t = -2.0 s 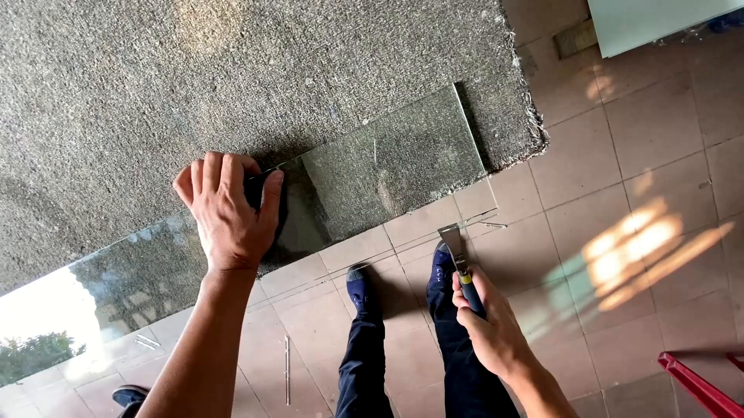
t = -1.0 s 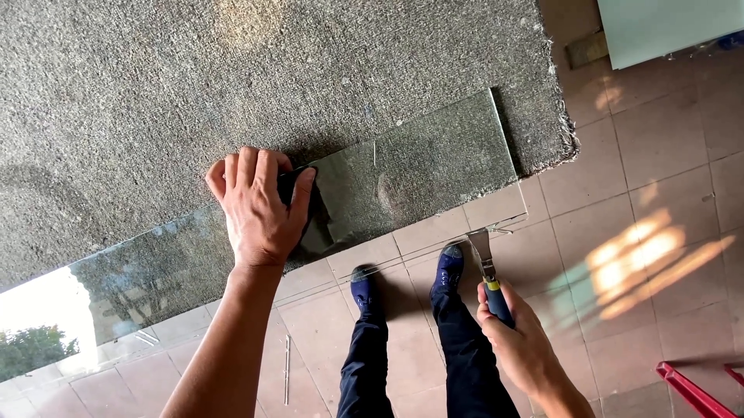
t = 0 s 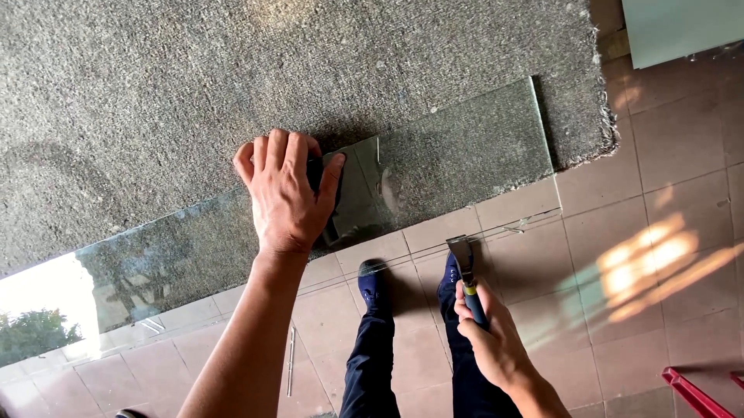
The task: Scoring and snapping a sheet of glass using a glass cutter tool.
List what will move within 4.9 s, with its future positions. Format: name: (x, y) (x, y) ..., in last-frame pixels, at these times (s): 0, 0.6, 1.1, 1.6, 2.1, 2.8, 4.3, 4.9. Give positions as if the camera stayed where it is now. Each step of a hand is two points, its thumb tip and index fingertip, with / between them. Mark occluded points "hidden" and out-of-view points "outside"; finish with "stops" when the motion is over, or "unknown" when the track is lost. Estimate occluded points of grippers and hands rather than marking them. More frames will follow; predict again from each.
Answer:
blue-handled glass pliers: (468, 286) (421, 302) (421, 298) (385, 314) (390, 312) (388, 317) (315, 333) (277, 343)
left hand: (339, 153)/(314, 161) (341, 152)/(317, 158) (340, 152)/(318, 155) (130, 208)/(99, 166) (124, 211)/(99, 163) (123, 212)/(99, 165) (130, 206)/(100, 158) (137, 199)/(105, 151)
right hand: (467, 324)/(465, 312) (415, 345)/(407, 310) (417, 341)/(409, 319) (377, 353)/(377, 337) (379, 355)/(374, 325) (376, 362)/(372, 328) (302, 375)/(301, 344) (273, 375)/(268, 356)

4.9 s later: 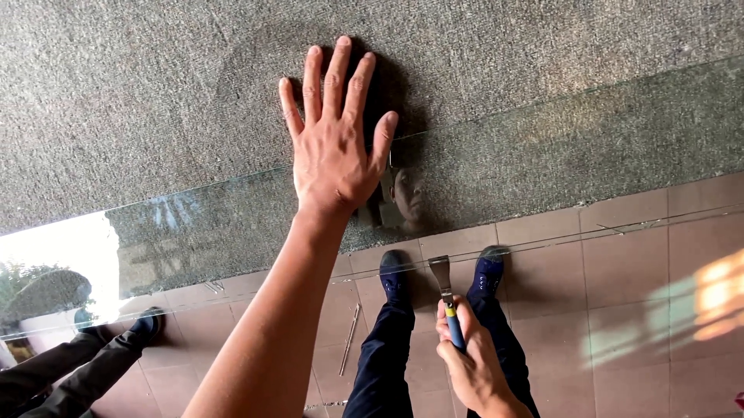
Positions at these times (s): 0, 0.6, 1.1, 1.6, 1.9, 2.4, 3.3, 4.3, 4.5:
blue-handled glass pliers: (449, 307) (411, 312) (405, 312) (389, 318) (375, 322) (368, 315) (342, 323) (320, 326) (300, 330)
left hand: (395, 112)/(368, 52) (406, 112)/(374, 48) (373, 137)/(369, 79) (120, 184)/(95, 137) (119, 184)/(96, 136) (127, 182)/(99, 133) (138, 176)/(103, 128) (144, 175)/(105, 127) (145, 174)/(103, 126)
right hand: (447, 340)/(438, 319) (400, 352)/(396, 324) (391, 355)/(389, 319) (381, 353)/(376, 334) (359, 363)/(358, 332) (350, 358)/(352, 330) (324, 366)/(327, 333) (303, 360)/(303, 345) (282, 372)/(286, 348)

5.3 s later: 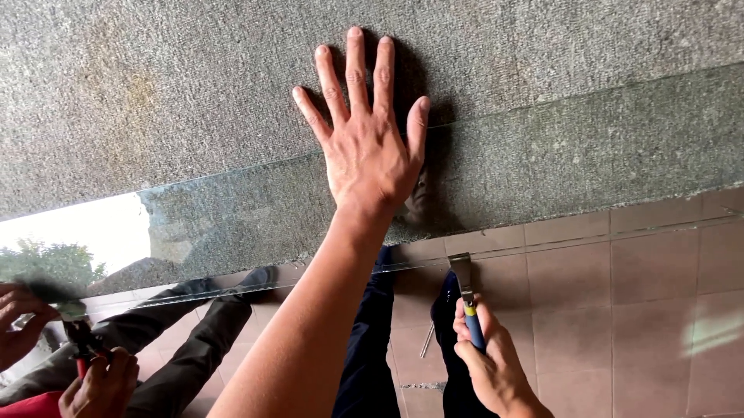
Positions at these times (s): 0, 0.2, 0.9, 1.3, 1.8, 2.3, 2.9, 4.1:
blue-handled glass pliers: (468, 305) (472, 305) (445, 309) (421, 312) (399, 309) (381, 318) (352, 323) (316, 331)
left hand: (425, 100)/(384, 38) (428, 101)/(385, 39) (436, 100)/(391, 38) (438, 99)/(393, 38) (325, 155)/(323, 89) (321, 160)/(320, 91) (327, 160)/(324, 93) (332, 158)/(328, 94)
right hand: (465, 342)/(455, 324) (464, 342)/(459, 325) (430, 349)/(426, 327) (416, 348)/(407, 326) (393, 348)/(387, 330) (366, 360)/(368, 332) (337, 362)/(343, 330) (304, 366)/(312, 333)

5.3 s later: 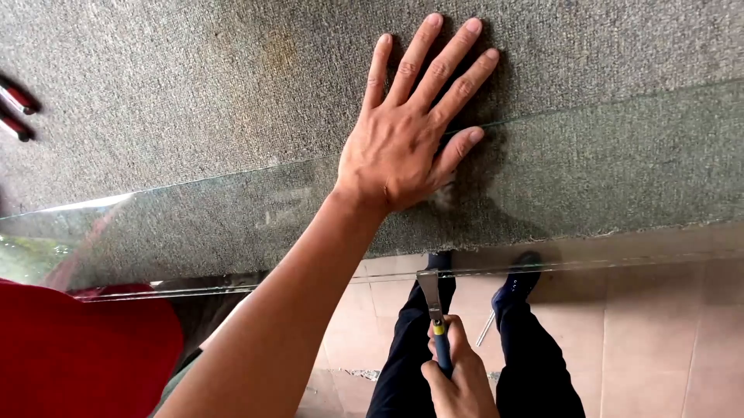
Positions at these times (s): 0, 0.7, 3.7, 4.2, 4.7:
blue-handled glass pliers: (438, 324) (515, 325) outside stops
small clear squeeze bottle: hidden hidden (333, 202) (333, 99) outside
left hand: (487, 133)/(495, 51) (486, 132)/(491, 49) (382, 255)/(290, 187) (384, 102)/(297, 77) outside
right hand: (432, 361)/(429, 336) (501, 368)/(496, 347) unknown

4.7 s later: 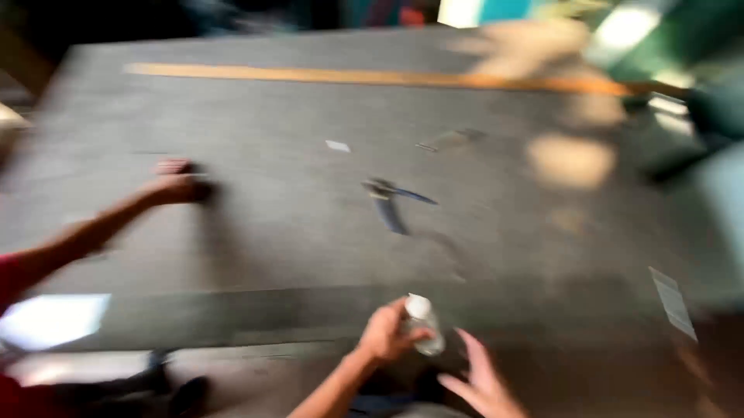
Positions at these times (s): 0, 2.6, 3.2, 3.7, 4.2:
small clear squeeze bottle: (423, 324) (594, 363) (578, 356) (601, 358) (488, 363)
left hand: (431, 332)/(423, 310) outside outside outside outside
right hand: (446, 374)/(459, 331) (593, 381)/(606, 356) (574, 370)/(587, 348) (594, 374)/(612, 349) (490, 379)/(502, 349)

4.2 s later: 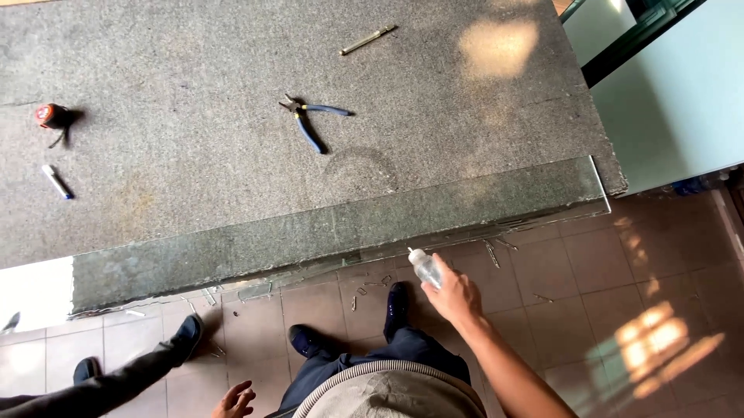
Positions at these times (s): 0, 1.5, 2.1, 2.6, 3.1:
small clear squeeze bottle: (427, 268) (347, 276) (261, 287) (197, 295) (231, 287)
left hand: (251, 384)/(251, 382) outside outside outside outside
right hand: (428, 282)/(439, 254) (353, 292)/(353, 257) (268, 299)/(262, 267) (205, 307)/(195, 275) (239, 295)/(226, 268)

